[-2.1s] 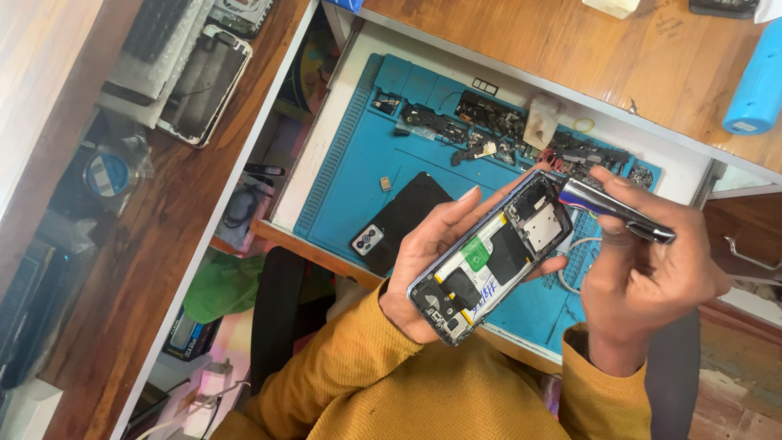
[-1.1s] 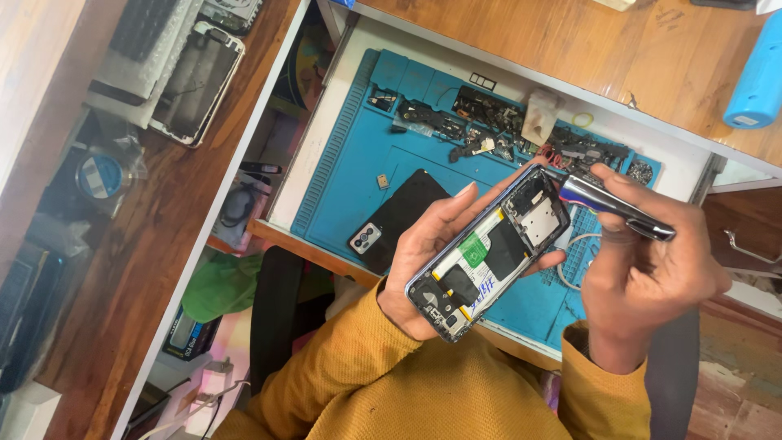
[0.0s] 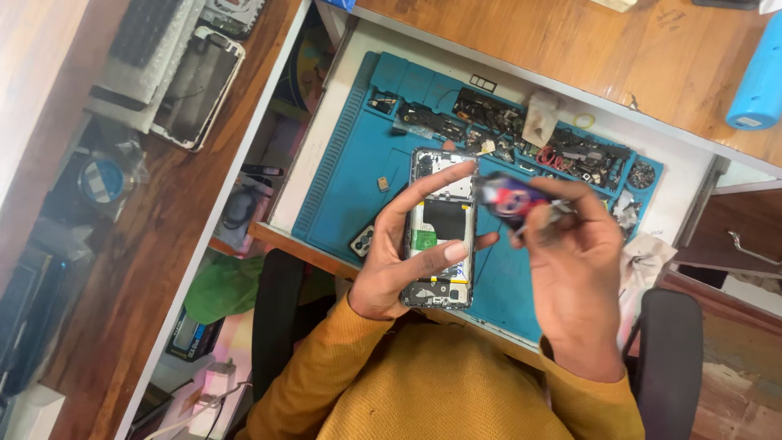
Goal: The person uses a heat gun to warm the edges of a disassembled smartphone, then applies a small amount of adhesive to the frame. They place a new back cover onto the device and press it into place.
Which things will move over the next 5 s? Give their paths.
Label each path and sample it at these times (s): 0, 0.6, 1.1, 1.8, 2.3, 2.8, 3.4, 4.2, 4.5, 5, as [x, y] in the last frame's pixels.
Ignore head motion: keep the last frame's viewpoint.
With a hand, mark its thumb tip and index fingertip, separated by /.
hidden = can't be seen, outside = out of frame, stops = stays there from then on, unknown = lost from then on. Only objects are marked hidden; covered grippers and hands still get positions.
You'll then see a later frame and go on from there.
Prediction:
opened smartphone body: [441, 227] [348, 211] [305, 228] [328, 214] [319, 235] [405, 214] [446, 228] [451, 229] stops
red and blue glue tube: [519, 205] [333, 219] [263, 251] [285, 235] [281, 278] [387, 287] [454, 283] [460, 286] [463, 292] [465, 295]
small black glue cap with pin: [398, 132] [398, 132] [398, 132] [398, 132] [444, 139] [505, 148] [500, 186] [504, 193] [504, 196] [506, 208]
left hand: [463, 252]/[464, 174] [321, 212]/[348, 187] [248, 240]/[297, 176] [278, 220]/[318, 155] [283, 259]/[334, 253] [409, 271]/[434, 257] [467, 295]/[484, 273] [471, 297]/[486, 278] stops
right hand: [534, 216]/[539, 182] [510, 161]/[511, 142] [386, 206]/[376, 178] [551, 189]/[560, 174] [404, 136]/[393, 119] [509, 154]/[499, 129] [509, 194]/[503, 168] [509, 201]/[501, 176] [512, 206]/[501, 180] [509, 221]/[506, 188]

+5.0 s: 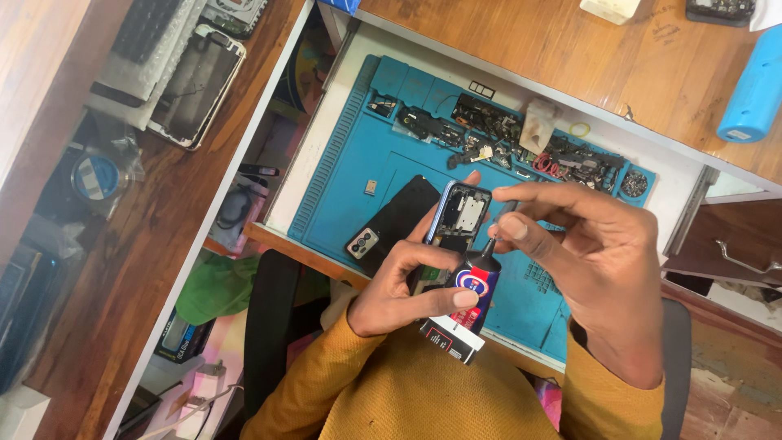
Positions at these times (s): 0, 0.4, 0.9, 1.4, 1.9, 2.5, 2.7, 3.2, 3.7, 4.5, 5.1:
opened smartphone body: [450, 236] [451, 235] [453, 233] [421, 235] [411, 247] [418, 256] [423, 251] [431, 237] [432, 233] [418, 227] [421, 226]
red and blue glue tube: [467, 299] [470, 296] [479, 285] [556, 256] [538, 249] stops
iridescent phone back cover with black inside: [393, 222] [393, 222] [393, 222] hidden hidden hidden [495, 230] [658, 179] [564, 216] [443, 218] [447, 217]
small black glue cap with pin: [506, 214] [488, 228] [510, 225] [573, 209] [539, 209] stops
left hand: [470, 302]/[478, 286] [469, 296]/[479, 276] [476, 292]/[483, 284] [390, 211]/[367, 132] [347, 203]/[400, 149] [356, 212]/[414, 150] [370, 214]/[417, 150] [387, 196]/[422, 141] [371, 183]/[415, 132] [387, 194]/[396, 132] [394, 195]/[408, 135]
right hand: [508, 226]/[504, 193] [497, 281]/[486, 210] [503, 307]/[508, 207] [572, 263]/[576, 189] [446, 226]/[440, 165] [457, 204]/[439, 202] [492, 238]/[483, 225] [683, 222]/[656, 174] [594, 248]/[573, 171] [421, 254]/[477, 177] [422, 255]/[475, 175]

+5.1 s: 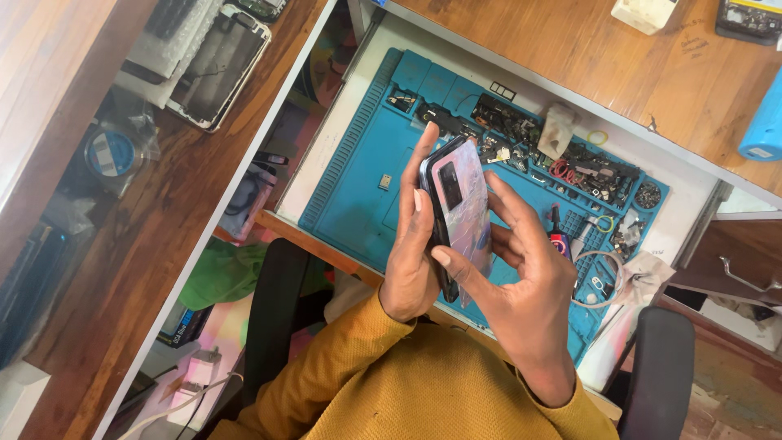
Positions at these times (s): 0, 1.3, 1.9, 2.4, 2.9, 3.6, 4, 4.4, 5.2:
opened smartphone body: [437, 224] [436, 227] [442, 229] [455, 226] [465, 237] [468, 244] stops
iridescent phone back cover with black inside: [462, 216] [459, 219] [459, 224] [456, 226] [465, 237] [468, 244] stops
left hand: [414, 190]/[429, 132] [415, 196]/[432, 136] [441, 210]/[434, 135] [437, 201]/[427, 132] [433, 190]/[442, 136] [435, 203]/[450, 154] [439, 213]/[448, 169] [445, 237]/[443, 172] [455, 240]/[448, 160]
right hand: [437, 253]/[495, 176] [431, 256]/[471, 185] [437, 260]/[473, 187] [432, 262]/[472, 190] [512, 225]/[502, 197] [491, 243]/[491, 214] [491, 242]/[490, 211] [494, 239]/[492, 211] [511, 222]/[493, 204]

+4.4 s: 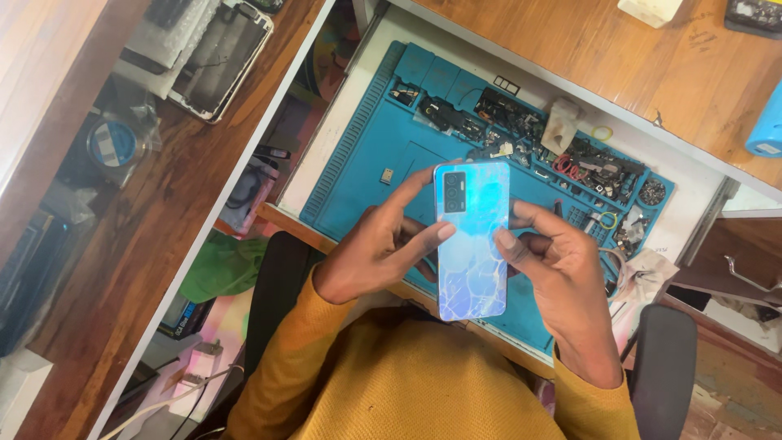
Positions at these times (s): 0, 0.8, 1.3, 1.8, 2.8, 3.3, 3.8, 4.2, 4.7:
opened smartphone body: [472, 240] [472, 240] [475, 240] [483, 261] [480, 268] [481, 254] [473, 241] [476, 236] [491, 226]
iridescent phone back cover with black inside: [472, 240] [472, 240] [475, 240] [483, 261] [480, 268] [481, 254] [473, 241] [476, 236] [492, 226]
left hand: [446, 232]/[445, 166] [456, 234]/[450, 154] [460, 233]/[461, 171] [462, 251]/[472, 198] [452, 210]/[474, 207] [459, 215]/[473, 195] [461, 227]/[460, 173] [472, 243]/[476, 190] [483, 253]/[490, 207]
right hand: [496, 235]/[494, 206] [513, 217]/[495, 199] [498, 223]/[493, 193] [522, 209]/[511, 183] [515, 223]/[506, 191] [515, 228]/[506, 197] [495, 241]/[491, 201] [507, 232]/[492, 196] [531, 216]/[504, 189]

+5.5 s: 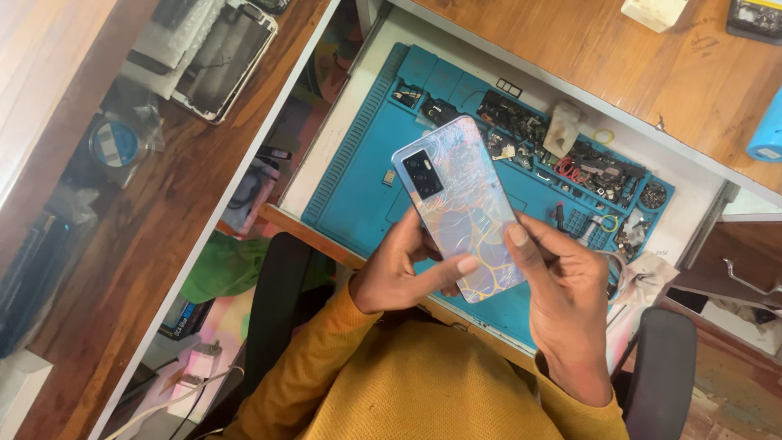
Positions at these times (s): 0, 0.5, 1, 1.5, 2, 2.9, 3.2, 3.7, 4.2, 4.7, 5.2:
opened smartphone body: [461, 209] [453, 203] [439, 205] [432, 215] [426, 218] [417, 219] [416, 222] [413, 220] [420, 233] [420, 233] [415, 224]
iridescent phone back cover with black inside: [461, 209] [453, 203] [439, 205] [432, 215] [426, 218] [417, 217] [416, 220] [413, 219] [420, 231] [420, 232] [415, 221]
left hand: [467, 260]/[465, 201] [465, 251]/[466, 205] [464, 254]/[464, 184] [469, 241]/[473, 175] [472, 251]/[475, 196] [440, 226]/[434, 178] [441, 235]/[433, 184] [440, 237]/[435, 185] [455, 249]/[450, 204] [462, 246]/[450, 206] [448, 237]/[440, 195]
right hand: [515, 234]/[504, 208] [529, 241]/[505, 216] [511, 234]/[500, 213] [516, 257]/[503, 223] [524, 242]/[505, 224] [497, 265]/[483, 215] [490, 261]/[480, 208] [483, 275]/[474, 213] [481, 271]/[481, 216] [485, 275]/[483, 217] [503, 275]/[481, 233]

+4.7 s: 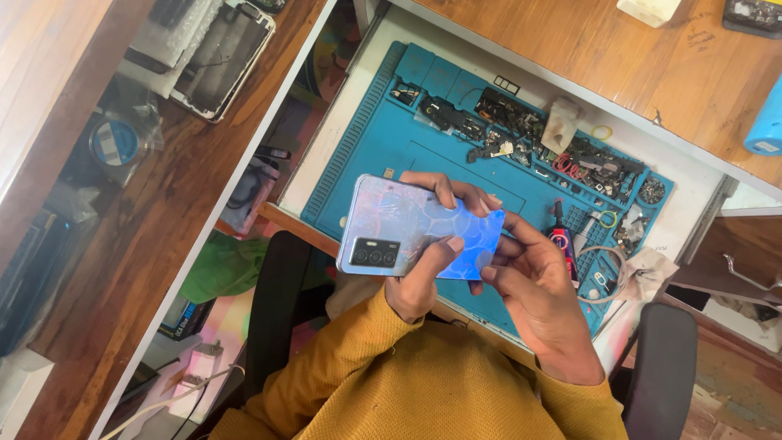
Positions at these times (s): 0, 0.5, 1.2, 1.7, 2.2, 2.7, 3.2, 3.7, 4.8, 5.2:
opened smartphone body: [419, 230] [413, 221] [415, 207] [417, 207] [428, 213] [442, 218] [416, 208] [406, 202] [482, 203] [491, 209]
iridescent phone back cover with black inside: [419, 229] [413, 218] [420, 200] [423, 200] [435, 205] [450, 209] [420, 202] [408, 197] hidden hidden
left hand: [460, 242]/[448, 202] [446, 233]/[439, 191] [437, 183]/[449, 169] [448, 191]/[457, 180] [469, 204]/[462, 191] [481, 214]/[472, 202] [444, 187]/[443, 200] [433, 169]/[426, 174] [466, 208]/[456, 176] [500, 240]/[499, 178]
right hand: [484, 271]/[482, 214] [502, 272]/[480, 230] [459, 286]/[465, 254] [452, 286]/[464, 260] [461, 289]/[466, 266] [466, 284]/[473, 266] [452, 281]/[454, 253] [446, 299]/[440, 242] [495, 261]/[484, 231] [497, 259]/[487, 236]

